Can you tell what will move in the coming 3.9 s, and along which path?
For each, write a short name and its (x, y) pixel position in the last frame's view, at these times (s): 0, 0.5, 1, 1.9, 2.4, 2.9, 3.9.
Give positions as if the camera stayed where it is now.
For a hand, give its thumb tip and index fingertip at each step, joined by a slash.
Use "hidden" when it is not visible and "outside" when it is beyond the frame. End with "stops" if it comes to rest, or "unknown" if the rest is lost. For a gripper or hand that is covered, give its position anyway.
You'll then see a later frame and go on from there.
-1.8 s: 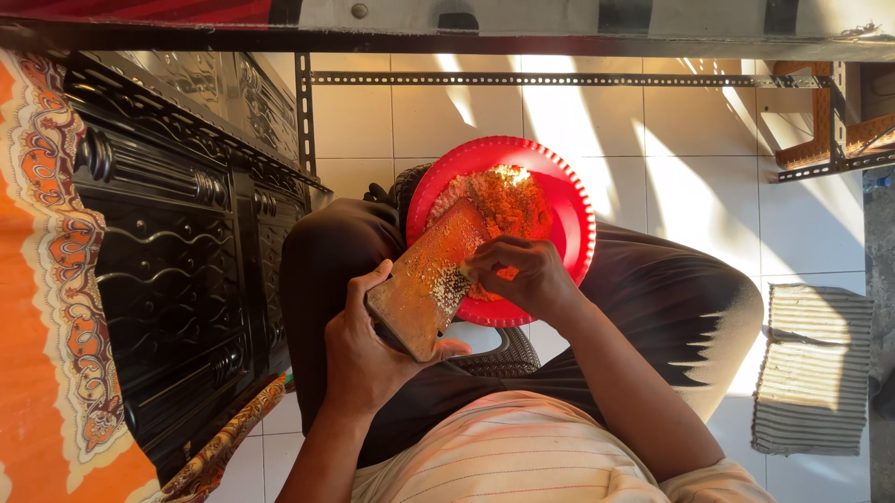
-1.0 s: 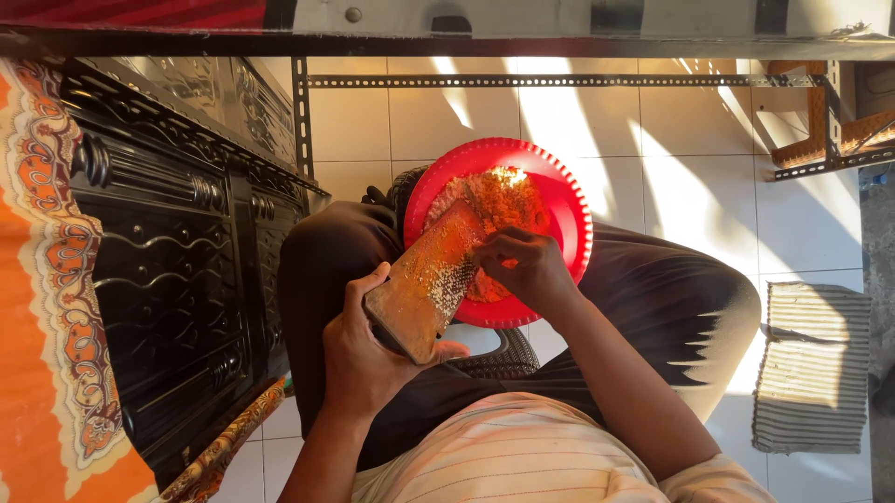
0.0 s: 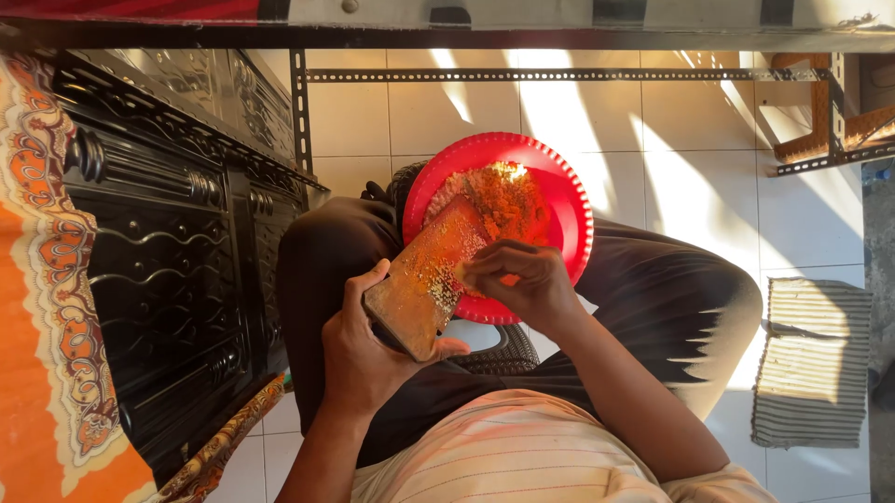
small piece of turmeric root: (461, 275) (454, 284) (465, 271) (473, 260) (459, 278) (466, 264) (458, 256)
right hand: (473, 283)/(467, 268) (459, 298)/(455, 283) (472, 278)/(465, 266) (478, 269)/(473, 236) (471, 285)/(463, 266) (476, 262)/(471, 254) (466, 260)/(465, 243)

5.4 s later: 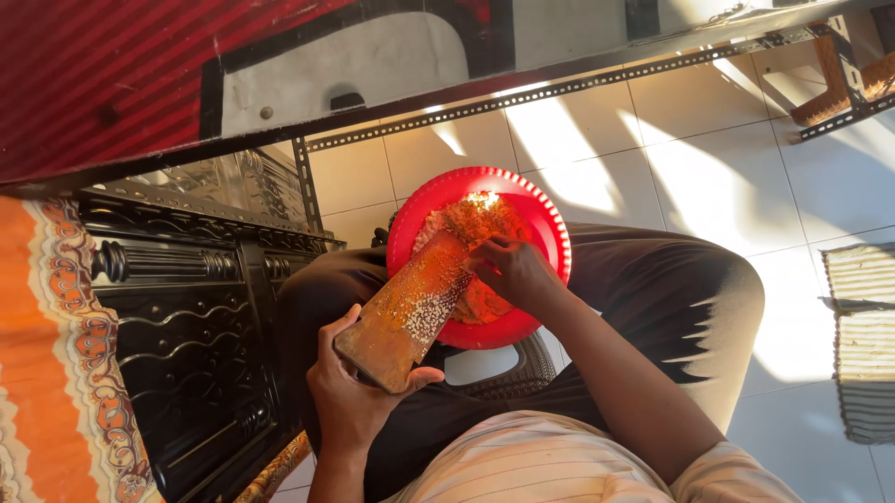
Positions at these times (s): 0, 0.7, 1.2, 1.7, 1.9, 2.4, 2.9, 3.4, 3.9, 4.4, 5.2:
flat wooden grater: (408, 310) (410, 309) (404, 313) (401, 313) (398, 312) (394, 313) (391, 319) stops
small piece of turmeric root: (468, 264) hidden hidden hidden hidden hidden (428, 309) (431, 302) (441, 291) (448, 282) (464, 277)
right hand: (474, 268)/(475, 261) (475, 267)/(475, 260) (502, 295)/(474, 280) (493, 307)/(474, 289) (497, 305)/(471, 292) (493, 314)/(471, 299) (433, 318)/(428, 302) (437, 307)/(437, 296) (451, 287)/(448, 284) (452, 282)/(454, 275) (463, 280)/(474, 273)

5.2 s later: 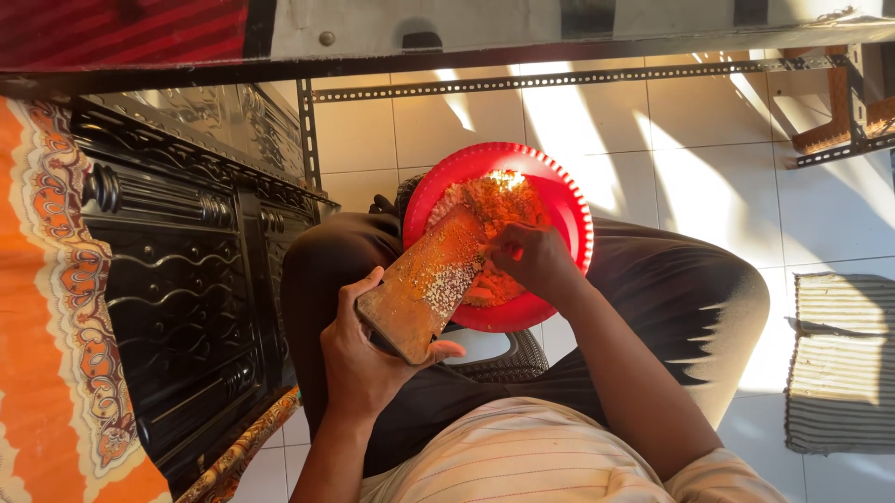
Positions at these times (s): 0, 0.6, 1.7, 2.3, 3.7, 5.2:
small piece of turmeric root: (487, 251) (470, 264) (460, 269) (454, 287) (457, 281) (467, 266)
right hand: (486, 254)/(496, 249) (481, 270)/(477, 262) (467, 273)/(465, 267) (469, 293)/(460, 285) (466, 288)/(458, 277) (476, 263)/(470, 255)

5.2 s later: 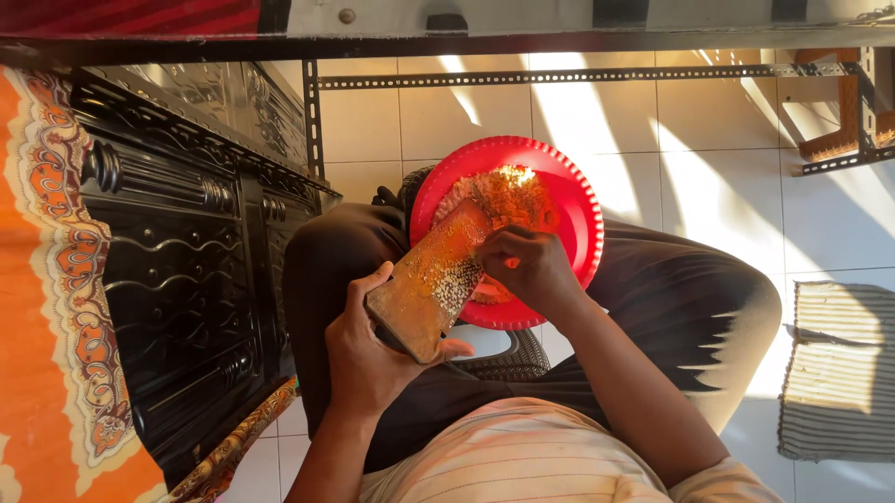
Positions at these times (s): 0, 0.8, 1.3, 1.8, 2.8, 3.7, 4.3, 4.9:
small piece of turmeric root: (475, 261) (476, 263) (493, 243) (465, 289) (454, 282) (454, 274) (484, 256) (473, 280)
left hand: (470, 345)/(389, 269) (472, 343)/(391, 267) (471, 346)/(393, 270) (479, 356)/(393, 268) (477, 349)/(392, 268) (480, 354)/(393, 268) stops
right hand: (485, 259)/(479, 250) (486, 261)/(485, 261) (499, 244)/(495, 240) (478, 296)/(474, 287) (469, 291)/(463, 284) (463, 282)/(456, 272) (492, 258)/(490, 252) (478, 287)/(475, 279)

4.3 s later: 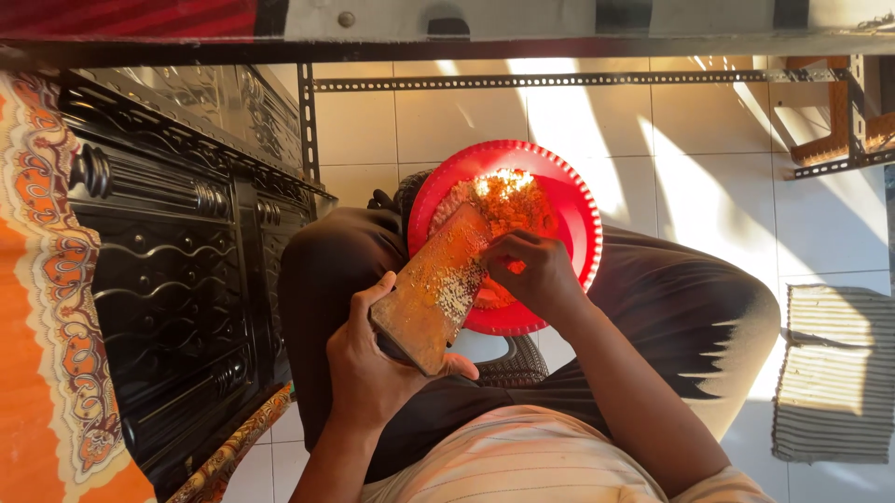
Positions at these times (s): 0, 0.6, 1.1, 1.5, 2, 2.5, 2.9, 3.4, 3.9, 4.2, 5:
small piece of turmeric root: (481, 261) (471, 285) (475, 266) (473, 271) (483, 253) (485, 254) (477, 254) (479, 251) (471, 270) (462, 284) (460, 287)
right hand: (490, 263)/(487, 257) (476, 293)/(473, 284) (484, 271)/(481, 262) (483, 278)/(479, 268) (489, 257)/(489, 254) (487, 260)/(490, 251) (487, 261)/(479, 248) (487, 258)/(480, 242) (481, 267)/(477, 262) (473, 285)/(466, 277) (468, 290)/(465, 282)

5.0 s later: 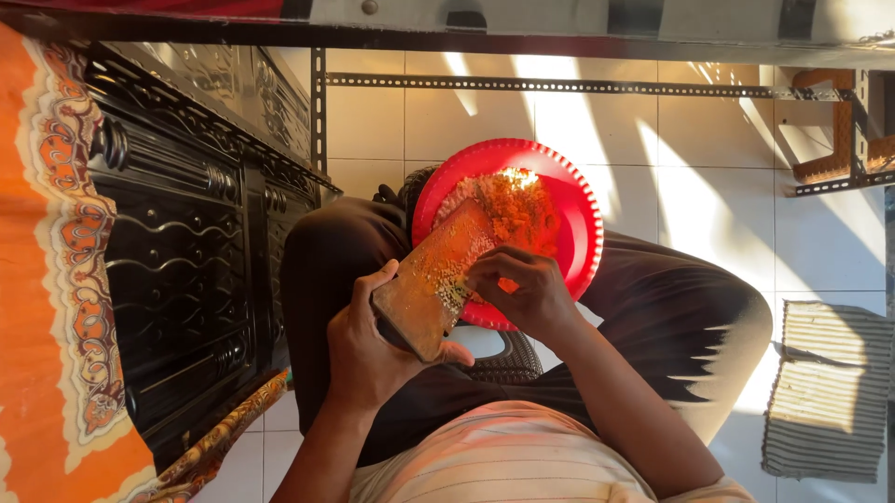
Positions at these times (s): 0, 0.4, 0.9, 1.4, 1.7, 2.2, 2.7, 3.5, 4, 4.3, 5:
small piece of turmeric root: (466, 281) (468, 284) (484, 256) (497, 244) (496, 237) (463, 288) (467, 282) (457, 282) (460, 265) (468, 293) (486, 250)
right hand: (474, 284)/(471, 276) (476, 289)/(475, 277) (491, 256)/(489, 250) (501, 248)/(502, 243) (499, 242)/(499, 237) (471, 291)/(469, 282) (479, 278)/(476, 276) (465, 288)/(464, 276) (469, 266)/(467, 257) (478, 297)/(475, 286) (494, 251)/(492, 242)

